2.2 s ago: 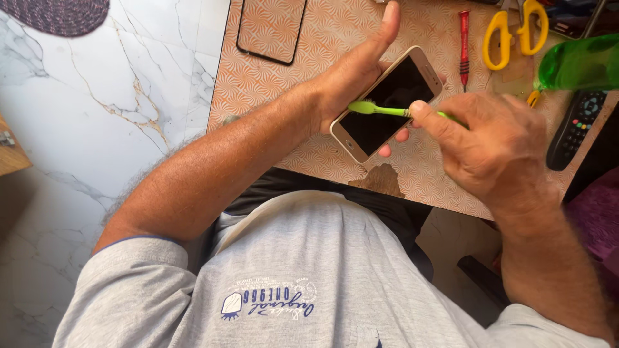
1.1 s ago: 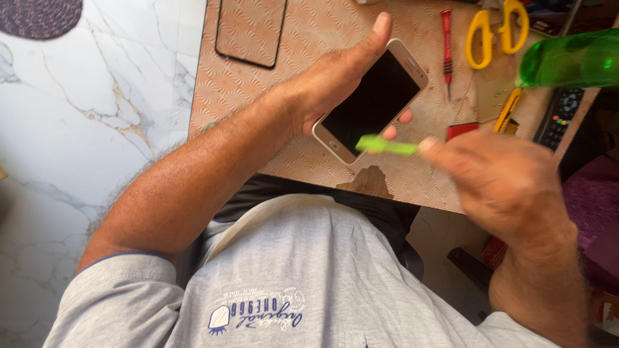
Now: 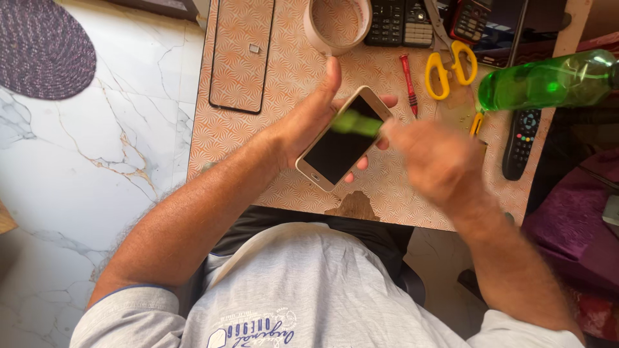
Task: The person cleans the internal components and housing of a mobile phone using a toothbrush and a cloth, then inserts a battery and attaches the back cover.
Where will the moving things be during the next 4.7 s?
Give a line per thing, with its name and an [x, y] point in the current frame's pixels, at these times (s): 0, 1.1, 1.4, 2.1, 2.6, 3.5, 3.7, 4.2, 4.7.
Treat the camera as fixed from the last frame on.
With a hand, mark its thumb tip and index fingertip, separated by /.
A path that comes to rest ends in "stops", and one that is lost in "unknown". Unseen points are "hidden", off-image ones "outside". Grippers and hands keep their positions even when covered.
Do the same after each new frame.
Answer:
gold smartphone: [344, 138] [344, 143] [343, 144] [345, 139] [344, 141] [344, 142] [346, 138] [324, 98] [321, 97]
green toothbrush: [384, 130] [393, 107] [378, 125] [344, 152] [338, 155] [380, 166] [358, 174] [365, 165] [353, 178]
left hand: [327, 60]/[393, 102] [335, 60]/[395, 121] [335, 62]/[392, 124] [336, 55]/[394, 120] [335, 54]/[394, 125] [340, 66]/[392, 114] [341, 64]/[393, 110] [306, 49]/[357, 39] [306, 51]/[354, 36]
right hand: [405, 139]/[387, 128] [411, 109]/[399, 110] [407, 116]/[391, 116] [382, 139]/[359, 135] [372, 146]/[354, 143] [413, 167]/[390, 158] [396, 178]/[370, 170] [382, 166]/[382, 162] [381, 81]/[397, 65]

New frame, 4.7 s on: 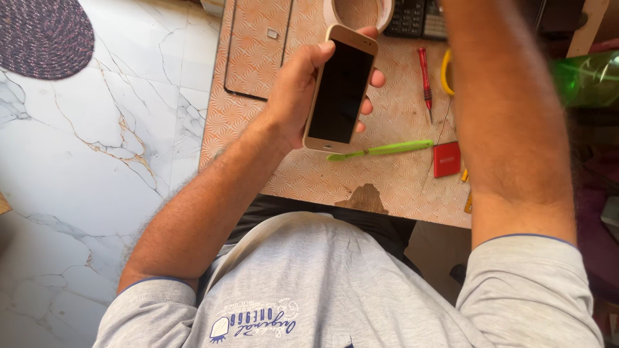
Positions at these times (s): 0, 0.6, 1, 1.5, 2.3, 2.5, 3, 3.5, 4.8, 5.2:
gold smartphone: [340, 90] [364, 83] hidden hidden [369, 71] [387, 84] [388, 89] [390, 80] [394, 113] [388, 130]
dark patterned cloth: hidden [527, 101] [383, 179] [398, 146] [518, 163] [403, 95] [387, 102] [380, 117] [405, 98] [394, 111]
left hand: [330, 41]/[377, 27] [341, 15]/[402, 17] [376, 17]/[449, 22] [371, 20]/[401, 27] [339, 1]/outside [363, 18]/[422, 10] [367, 13]/[430, 18] [369, 11]/[435, 8] [370, 39]/[453, 51] [388, 38]/[456, 63]
right hand: [403, 75]/[420, 59] [350, 152]/[381, 88] [355, 88]/[413, 14] [361, 0]/outside [481, 158]/[509, 111] [388, 118]/[399, 97] [388, 114]/[390, 97] [353, 196]/[382, 93] [390, 139]/[389, 129] [369, 138]/[399, 95]

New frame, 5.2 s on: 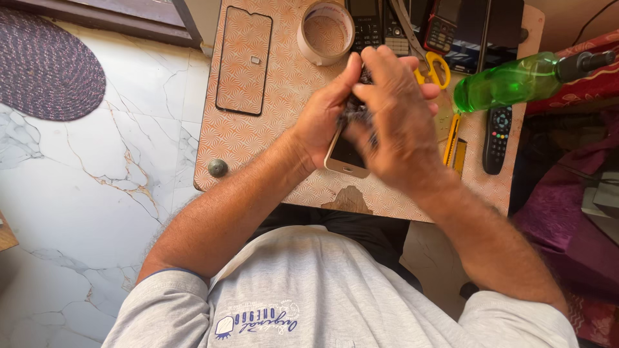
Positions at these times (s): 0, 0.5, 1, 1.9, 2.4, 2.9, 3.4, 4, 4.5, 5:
gold smartphone: [360, 126] [359, 88] [358, 96] [361, 94] [357, 96] [353, 98] [350, 100] [350, 107] [344, 103] hidden
dark patterned cloth: [360, 106] [322, 143] [346, 127] [326, 146] [344, 111] [368, 107] [339, 128] [330, 121] [335, 111] [338, 105]
left hand: [348, 49]/[408, 65] [304, 36]/[395, 36] [324, 40]/[389, 35] [298, 33]/[395, 32] [300, 55]/[391, 49] [301, 54]/[386, 47] [292, 44]/[378, 35] [296, 57]/[377, 49] [282, 54]/[374, 47] [293, 55]/[384, 54]
right hand: [344, 133]/[361, 91] [309, 192]/[339, 86] [321, 202]/[352, 100] [305, 211]/[335, 101] [314, 178]/[352, 73] [317, 162]/[353, 59] [313, 192]/[345, 88] [305, 182]/[330, 77] [312, 168]/[344, 67] [315, 161]/[350, 55]

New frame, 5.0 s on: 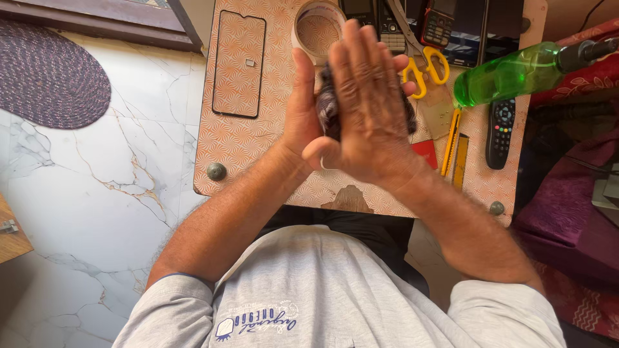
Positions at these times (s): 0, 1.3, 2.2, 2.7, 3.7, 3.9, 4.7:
gold smartphone: hidden [322, 90] [317, 74] [327, 87] [304, 117] [318, 118] [328, 111]
green toothbrush: [322, 144] [322, 144] [322, 144] [322, 144] [322, 144] [322, 144] [367, 158]
dark patterned cloth: [334, 104] [483, 133] [323, 131] [357, 158] [306, 38] [290, 0] [290, 0]
left hand: [286, 55]/[380, 50] [256, 33]/[345, 17] [270, 33]/[324, 9] [293, 37]/[345, 20] [307, 80]/[314, 86] [329, 94]/[313, 95] [335, 99]/[325, 86]
right hand: [312, 162]/[344, 53] [505, 108]/[526, 87] [308, 154]/[330, 94] [356, 134]/[350, 118] unknown

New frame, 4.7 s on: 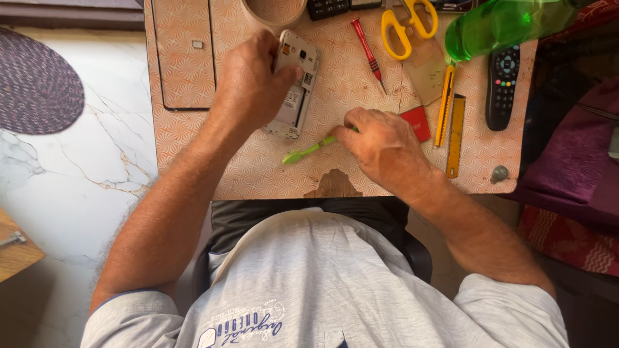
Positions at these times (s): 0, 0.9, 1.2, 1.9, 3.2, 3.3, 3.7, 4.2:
gold smartphone: [290, 85] [303, 108] [304, 103] [300, 93] [301, 90] [302, 90] [302, 93] [300, 96]
green toothbrush: [327, 142] [304, 128] stops
small silver phone component: [197, 43] [197, 43] hidden hidden [307, 83] [305, 82] [297, 71] [295, 71]
left hand: [296, 70]/[283, 56] [282, 91]/[283, 86] [284, 96]/[283, 87] [289, 90]/[282, 74] [310, 93]/[306, 78] [308, 89]/[305, 78] [294, 73]/[302, 81] [293, 73]/[304, 82]
right hand: [348, 137]/[337, 133] [218, 52]/[215, 41] [189, 42]/[188, 32] [304, 63]/[306, 57] [323, 90]/[323, 72] [320, 92]/[321, 65] [308, 92]/[315, 62] [299, 90]/[305, 70]

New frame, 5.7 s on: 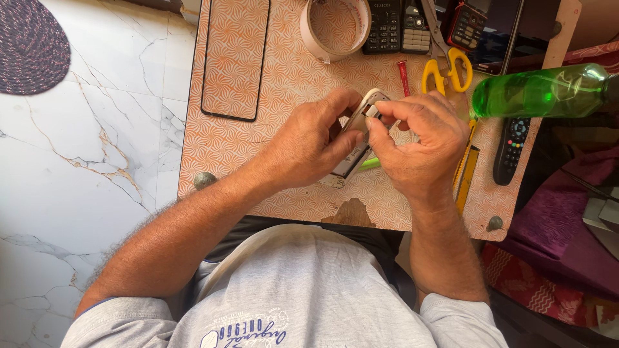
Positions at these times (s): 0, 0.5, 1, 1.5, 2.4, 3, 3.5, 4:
gold smartphone: [356, 137] [357, 138] [358, 140] [358, 145] [360, 147] [359, 148] [357, 153] [355, 159]
small silver phone component: [371, 111] [368, 116] hidden hidden [369, 122] [366, 124] hidden hidden
left hand: [361, 136]/[362, 108] [360, 136]/[364, 101] [355, 125]/[365, 97] [357, 132]/[365, 105] [362, 139]/[365, 114] [360, 137]/[360, 120] [364, 132]/[358, 127] [363, 132]/[359, 130]
right hand: [372, 119]/[381, 107] [370, 125]/[377, 110] [384, 162]/[390, 155] [371, 161]/[372, 158] [370, 128]/[374, 113] [368, 130]/[373, 117] [366, 134]/[369, 120] [365, 135]/[374, 125]

